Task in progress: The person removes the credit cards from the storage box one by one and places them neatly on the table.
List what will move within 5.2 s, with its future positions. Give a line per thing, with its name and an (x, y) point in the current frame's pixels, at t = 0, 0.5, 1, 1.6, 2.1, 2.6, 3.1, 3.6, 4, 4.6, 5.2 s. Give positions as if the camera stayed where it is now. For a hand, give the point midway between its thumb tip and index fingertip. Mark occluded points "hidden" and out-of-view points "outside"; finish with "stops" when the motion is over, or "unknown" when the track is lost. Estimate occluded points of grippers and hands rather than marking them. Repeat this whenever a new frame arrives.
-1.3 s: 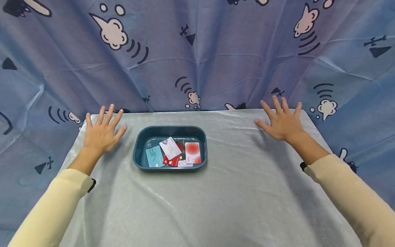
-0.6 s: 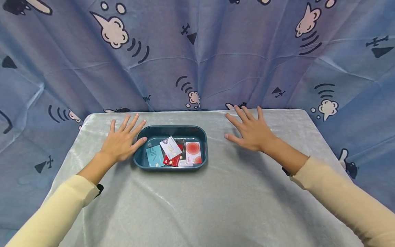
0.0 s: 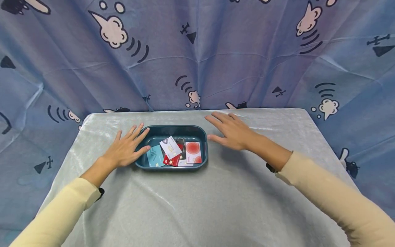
right hand: (212, 127) (198, 129) (195, 137) (194, 142) (193, 141) (193, 143) (192, 144) (192, 144) (193, 145) (196, 143) (200, 133)

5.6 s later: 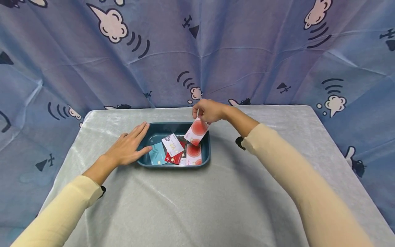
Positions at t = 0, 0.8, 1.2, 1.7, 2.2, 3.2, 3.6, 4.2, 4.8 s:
white card with red circles: (197, 131) (215, 113) (225, 117) (226, 123) stops
right hand: (206, 120) (230, 104) (240, 110) (242, 117) (243, 120) (235, 115) (215, 117) (198, 132) (197, 138)

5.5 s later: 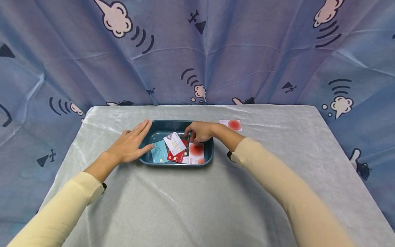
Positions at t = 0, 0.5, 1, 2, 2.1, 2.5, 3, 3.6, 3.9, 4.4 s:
white card with red circles: (196, 153) (196, 154) (196, 154) (196, 152) (196, 150) (201, 135) (212, 116) (231, 112) (240, 115) (251, 119)
right hand: (196, 141) (196, 142) (196, 142) (200, 139) (202, 137) (210, 125) (226, 107) (247, 104) (256, 108) (265, 112)

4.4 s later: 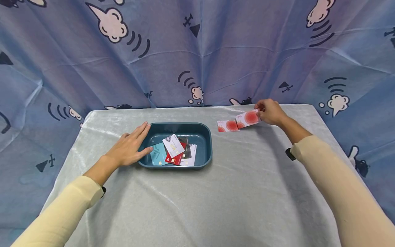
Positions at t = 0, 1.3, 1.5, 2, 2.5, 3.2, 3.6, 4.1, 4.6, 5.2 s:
right hand: (262, 112) (267, 120) (266, 120) (256, 118) (226, 113) (199, 127) (194, 132) (191, 135) (187, 137) (182, 138)

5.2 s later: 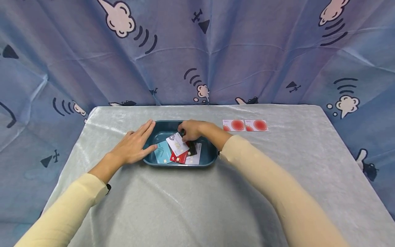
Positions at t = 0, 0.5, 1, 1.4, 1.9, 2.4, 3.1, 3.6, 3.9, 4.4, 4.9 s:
black VIP card: (191, 147) (191, 149) (189, 155) (187, 157) (187, 157) (189, 154) (195, 146) (207, 129) (216, 122) (233, 117) (238, 129)
white VIP card: (177, 144) (177, 144) (177, 147) (175, 148) (175, 147) (175, 146) (165, 146) stops
right hand: (187, 136) (191, 138) (192, 143) (189, 145) (190, 145) (193, 141) (203, 134) (219, 120) (230, 114) (247, 111) (251, 123)

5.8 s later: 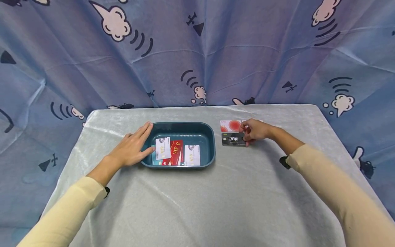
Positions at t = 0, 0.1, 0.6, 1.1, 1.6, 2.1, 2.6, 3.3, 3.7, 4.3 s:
right hand: (248, 137) (248, 137) (246, 130) (228, 120) (205, 126) (196, 138) (193, 141) (193, 143) (194, 146) (196, 151)

